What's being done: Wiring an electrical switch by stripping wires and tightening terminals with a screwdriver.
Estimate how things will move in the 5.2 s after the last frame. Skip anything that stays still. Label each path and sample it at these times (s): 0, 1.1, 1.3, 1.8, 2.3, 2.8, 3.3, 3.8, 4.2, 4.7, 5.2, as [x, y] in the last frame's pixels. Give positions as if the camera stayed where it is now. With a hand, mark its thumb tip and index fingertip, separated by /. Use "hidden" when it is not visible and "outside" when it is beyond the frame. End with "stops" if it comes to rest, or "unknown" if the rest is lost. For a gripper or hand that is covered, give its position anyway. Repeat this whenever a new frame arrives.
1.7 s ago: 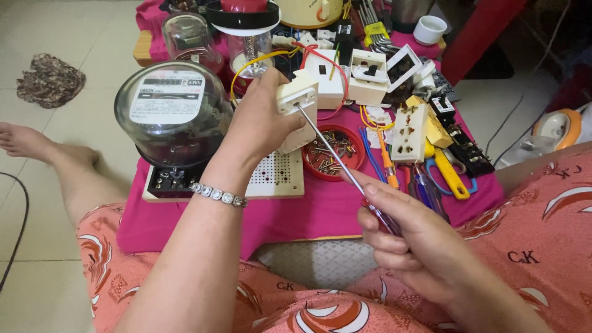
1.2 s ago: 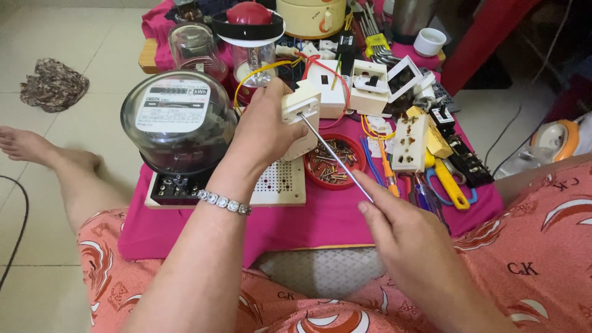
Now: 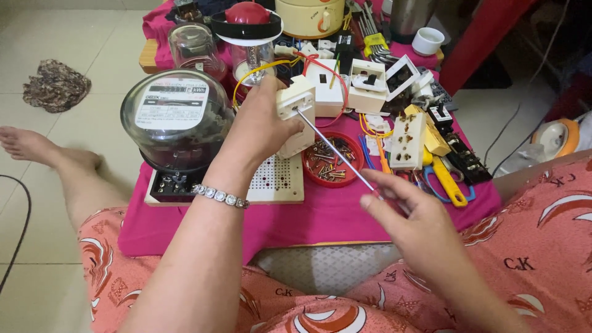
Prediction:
red-handled screwdriver: [359, 175] [349, 187] [346, 187] [351, 184] [346, 179] [352, 184] [353, 172] [318, 139] [348, 181] [346, 196] [349, 183]
right hand: [365, 203]/[362, 175] [334, 162]/[328, 176] [327, 167]/[328, 173] [326, 161]/[329, 160] [317, 153]/[318, 153] [324, 144]/[314, 151] [330, 131]/[320, 134] [328, 149]/[318, 152] [325, 149]/[314, 150] [315, 149]/[306, 151] [318, 144]/[316, 148]

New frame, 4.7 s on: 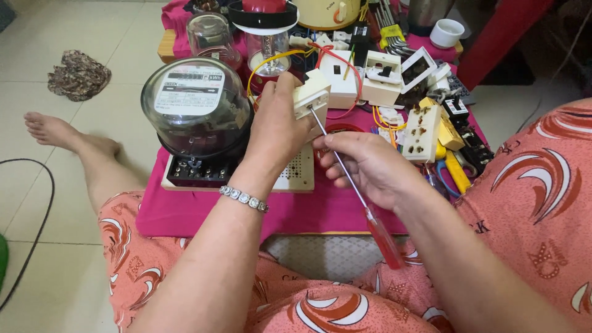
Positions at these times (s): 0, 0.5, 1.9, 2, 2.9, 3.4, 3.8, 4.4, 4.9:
cream electrical switch block: [312, 98] [312, 97] [331, 100] [331, 98] [314, 77] [300, 58] [301, 84] [306, 87] [308, 87]
red-handled screwdriver: [355, 188] [359, 175] [352, 201] [356, 200] [353, 169] [310, 87] [307, 110] [342, 162] [351, 177]
left hand: [312, 121]/[299, 89] [311, 123]/[300, 90] [316, 122]/[320, 93] [316, 121]/[318, 90] [296, 112]/[299, 70] [287, 90]/[284, 48] [282, 113]/[288, 77] [288, 116]/[292, 81] [295, 117]/[295, 82]
right hand: [327, 140]/[317, 143] [329, 136]/[327, 140] [332, 142]/[325, 146] [331, 140]/[326, 142] [320, 118]/[317, 118] [315, 99]/[311, 97] [316, 119]/[308, 122] [321, 114]/[307, 124] [311, 122]/[307, 124]

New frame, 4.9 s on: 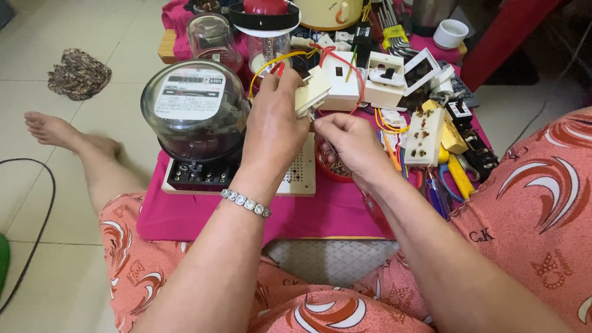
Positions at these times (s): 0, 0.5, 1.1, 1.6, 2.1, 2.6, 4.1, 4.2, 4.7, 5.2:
cream electrical switch block: [313, 92] [308, 92] [311, 94] [314, 94] [316, 95] [313, 87] [313, 91] [311, 96] [315, 106] [317, 88]
red-handled screwdriver: [356, 181] [356, 183] [354, 183] [353, 182] [318, 116] [317, 109] [317, 112] [315, 117] [317, 125] [325, 114]
left hand: [300, 121]/[301, 87] [303, 119]/[296, 87] [300, 122]/[298, 89] [300, 123]/[302, 89] [299, 124]/[303, 88] [297, 116]/[298, 82] [298, 117]/[300, 84] [294, 123]/[296, 92] [292, 132]/[302, 99] [299, 119]/[304, 81]
right hand: [316, 126]/[311, 128] [316, 125]/[314, 122] [316, 128]/[316, 123] [316, 123]/[318, 122] [316, 125]/[319, 121] [324, 113]/[315, 117] [325, 119]/[315, 114] [322, 124]/[314, 121] [323, 133]/[316, 129] [329, 125]/[327, 117]

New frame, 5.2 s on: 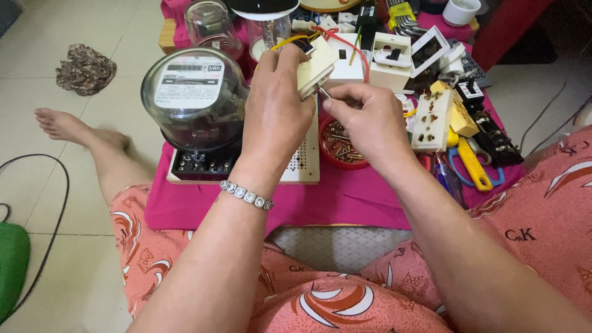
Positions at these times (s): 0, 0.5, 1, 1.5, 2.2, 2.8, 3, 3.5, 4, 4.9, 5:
cream electrical switch block: [316, 67] [311, 66] [311, 68] [313, 70] [315, 72] [316, 75] [314, 74] [320, 79] stops
red-handled screwdriver: [327, 94] [322, 91] [321, 92] [320, 93] [321, 95] [321, 98] [329, 97] [350, 95] [346, 100] stops
left hand: [299, 100]/[302, 59] [298, 100]/[298, 58] [299, 101]/[296, 59] [304, 103]/[299, 64] [302, 107]/[302, 68] [308, 108]/[306, 70] [306, 105]/[303, 69] [318, 105]/[307, 76] [320, 106]/[308, 77] [317, 108]/[301, 80] [310, 111]/[301, 79]
right hand: [330, 106]/[329, 98] [325, 103]/[325, 97] [330, 98]/[319, 102] [326, 103]/[320, 101] [331, 96]/[320, 105] [321, 105]/[324, 100] [324, 98]/[322, 102] [325, 99]/[329, 106] [321, 106]/[327, 109] [321, 103]/[324, 107] [325, 99]/[325, 113]

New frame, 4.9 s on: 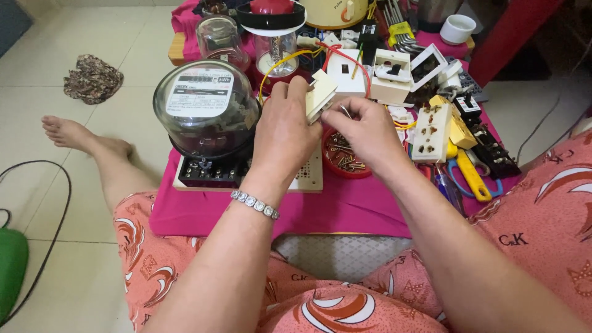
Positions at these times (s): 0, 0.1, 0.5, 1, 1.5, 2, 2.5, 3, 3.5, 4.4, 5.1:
left hand: [321, 121]/[306, 94] [314, 123]/[306, 93] [317, 124]/[308, 95] [315, 125]/[310, 94] [318, 123]/[309, 96] [318, 124]/[310, 97] [323, 118]/[308, 96] [316, 121]/[308, 95] [313, 124]/[306, 96] [312, 125]/[308, 97] [308, 126]/[306, 96]

